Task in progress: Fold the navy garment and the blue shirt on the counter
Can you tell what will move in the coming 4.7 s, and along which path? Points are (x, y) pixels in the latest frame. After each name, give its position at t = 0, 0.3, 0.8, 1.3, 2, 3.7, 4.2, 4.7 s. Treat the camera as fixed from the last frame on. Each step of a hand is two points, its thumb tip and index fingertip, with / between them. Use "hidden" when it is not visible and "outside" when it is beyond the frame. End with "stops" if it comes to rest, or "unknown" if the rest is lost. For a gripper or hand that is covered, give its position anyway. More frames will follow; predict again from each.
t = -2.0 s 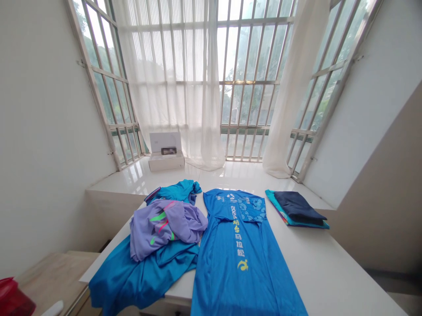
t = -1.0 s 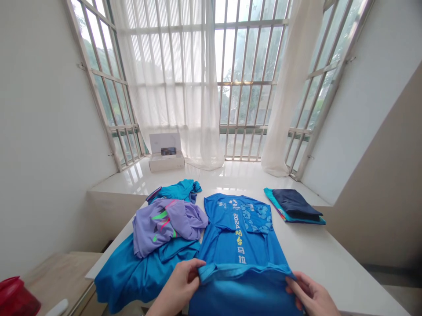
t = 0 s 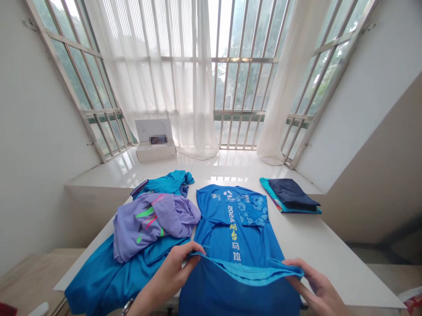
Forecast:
blue printed T-shirt: (236, 250) (237, 247) (238, 231) (236, 223) (233, 219) (241, 230) (246, 237) (253, 248)
left hand: (199, 253)/(205, 256) (201, 229)/(206, 228) (205, 212)/(208, 212) (204, 211)/(206, 210) (223, 224)/(218, 208) (216, 266)/(219, 249) unknown
right hand: (285, 271)/(283, 268) (269, 240)/(269, 238) (262, 218)/(262, 218) (263, 213)/(266, 217) (257, 225)/(259, 213) unknown

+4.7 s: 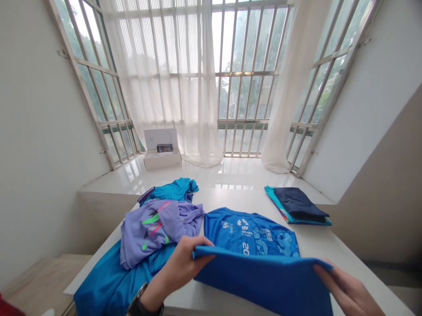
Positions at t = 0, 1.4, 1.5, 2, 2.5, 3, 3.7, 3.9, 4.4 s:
blue printed T-shirt: (257, 259) (249, 244) (250, 243) (247, 238) (244, 231) (240, 224) (232, 219) stops
left hand: (215, 250)/(214, 255) (212, 210)/(210, 212) (212, 210)/(209, 212) (230, 228)/(231, 215) (237, 236)/(230, 220) (240, 243)/(242, 227) (229, 230)/(231, 215) (224, 226)/(229, 213) (213, 250)/(216, 240)
right hand: (314, 269)/(302, 262) (278, 224)/(280, 227) (278, 225)/(279, 227) (267, 247)/(269, 233) (257, 227)/(253, 216) (240, 231)/(241, 218) (232, 224)/(234, 212) stops

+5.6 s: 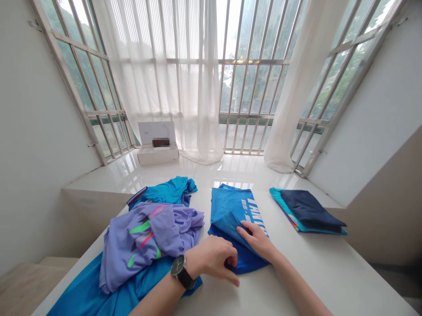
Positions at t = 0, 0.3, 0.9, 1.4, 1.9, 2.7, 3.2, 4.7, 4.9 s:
left hand: (240, 287)/(232, 269) (232, 278)/(231, 269) (230, 270)/(234, 263) (236, 257)/(232, 258) (234, 253)/(236, 244) (236, 260)/(236, 255) (236, 248)/(233, 248) (215, 225)/(217, 221) (212, 232)/(215, 227)
right hand: (237, 226)/(241, 235) (237, 225)/(245, 235) (241, 222)/(242, 228) (244, 219)/(242, 217) (235, 232)/(233, 231) (239, 230)/(244, 238) (244, 222)/(248, 229) (229, 260)/(221, 246) (235, 239)/(231, 235)

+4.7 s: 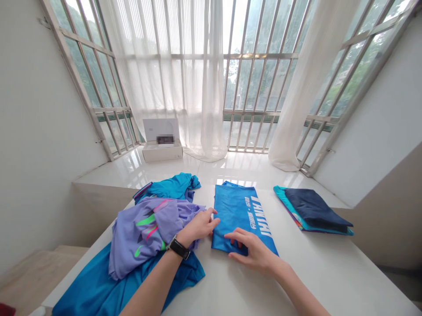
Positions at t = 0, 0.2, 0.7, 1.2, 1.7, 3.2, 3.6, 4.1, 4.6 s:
blue printed T-shirt: (239, 218) (239, 218) (242, 221) (251, 233) (246, 231) (235, 227) (235, 225) stops
left hand: (218, 220)/(220, 217) (214, 227)/(218, 222) (238, 240)/(240, 230) (244, 246)/(236, 231) (255, 293)/(259, 266) (224, 230)/(226, 217) (240, 265)/(236, 248) (222, 255)/(233, 253) (233, 254)/(231, 251)
right hand: (231, 254)/(224, 241) (238, 234)/(233, 230) (241, 232)/(243, 218) (246, 226)/(250, 237) (272, 222)/(277, 230) (245, 228)/(243, 231) (247, 229)/(244, 229) stops

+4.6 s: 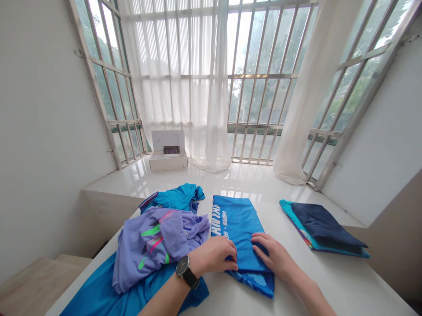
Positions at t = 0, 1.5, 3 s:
left hand: (239, 272)/(237, 269) (229, 281)/(235, 262) (240, 249)/(235, 256)
right hand: (254, 245)/(250, 244) (262, 260)/(257, 262) (256, 257)/(254, 256)

